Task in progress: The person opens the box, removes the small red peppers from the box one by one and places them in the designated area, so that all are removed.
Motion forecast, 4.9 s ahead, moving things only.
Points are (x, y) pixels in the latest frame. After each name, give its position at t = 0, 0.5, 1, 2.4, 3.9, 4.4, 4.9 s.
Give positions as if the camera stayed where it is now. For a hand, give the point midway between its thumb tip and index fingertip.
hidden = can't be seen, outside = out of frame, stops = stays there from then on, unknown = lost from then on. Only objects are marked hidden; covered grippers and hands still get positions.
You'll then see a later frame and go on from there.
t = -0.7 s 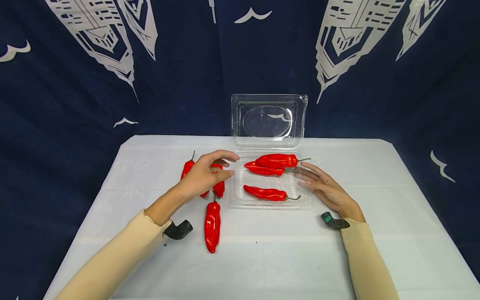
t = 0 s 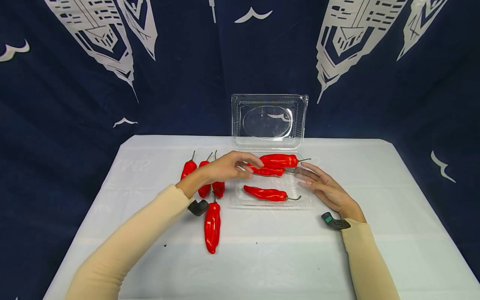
red pepper: (266, 194) (266, 194) (266, 194) (268, 196) (251, 182) (240, 183) (224, 183)
left hand: (262, 172) (273, 182) (275, 189) (278, 196) (264, 177) (252, 178) (235, 176)

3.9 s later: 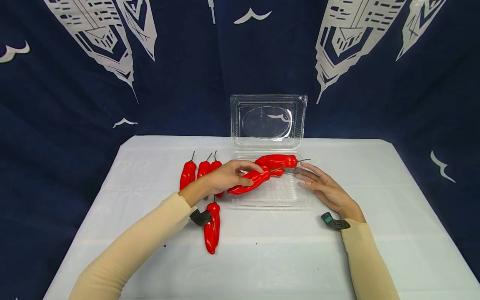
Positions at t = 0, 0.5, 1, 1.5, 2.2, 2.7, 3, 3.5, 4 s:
red pepper: (251, 182) (239, 183) (223, 183) (202, 191) (186, 213) (190, 224) (192, 225) stops
left hand: (263, 177) (252, 178) (234, 176) (210, 181) (195, 201) (198, 213) (199, 215) (200, 217) (202, 218)

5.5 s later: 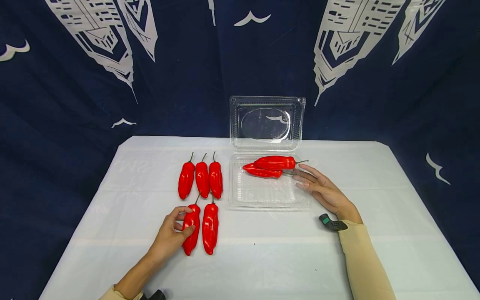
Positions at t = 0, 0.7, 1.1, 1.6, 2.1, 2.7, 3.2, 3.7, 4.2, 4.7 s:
left hand: (198, 219) (194, 211) (192, 196) (197, 176) (212, 164) (241, 154) (264, 150) (278, 153) (283, 159) (285, 164)

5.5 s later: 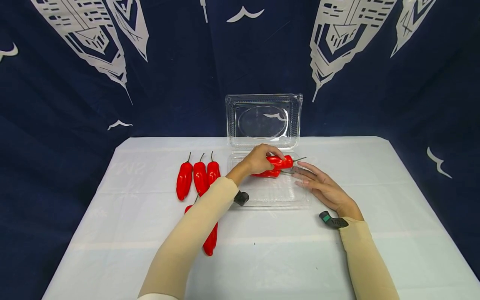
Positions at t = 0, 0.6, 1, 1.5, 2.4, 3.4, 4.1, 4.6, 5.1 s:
red pepper: (275, 163) (275, 164) (273, 161) (263, 157) (232, 157) (202, 164) (171, 183) (161, 200) (161, 218)
left hand: (283, 164) (285, 164) (282, 162) (272, 157) (244, 156) (212, 159) (183, 177) (174, 191) (173, 207)

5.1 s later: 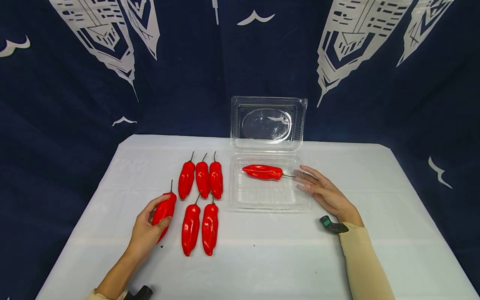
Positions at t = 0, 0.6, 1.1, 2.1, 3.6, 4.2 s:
red pepper: (163, 216) (169, 225) (172, 227) (174, 227) (178, 224) (184, 230)
left hand: (176, 206) (179, 213) (182, 215) (182, 214) (181, 210) (177, 185)

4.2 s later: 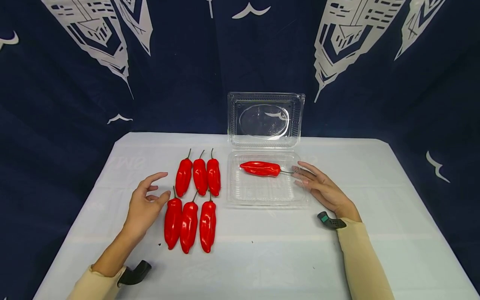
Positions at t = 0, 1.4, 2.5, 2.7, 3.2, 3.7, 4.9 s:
left hand: (174, 183) (236, 151) (270, 167) (270, 168) (271, 173) (272, 178) (276, 176)

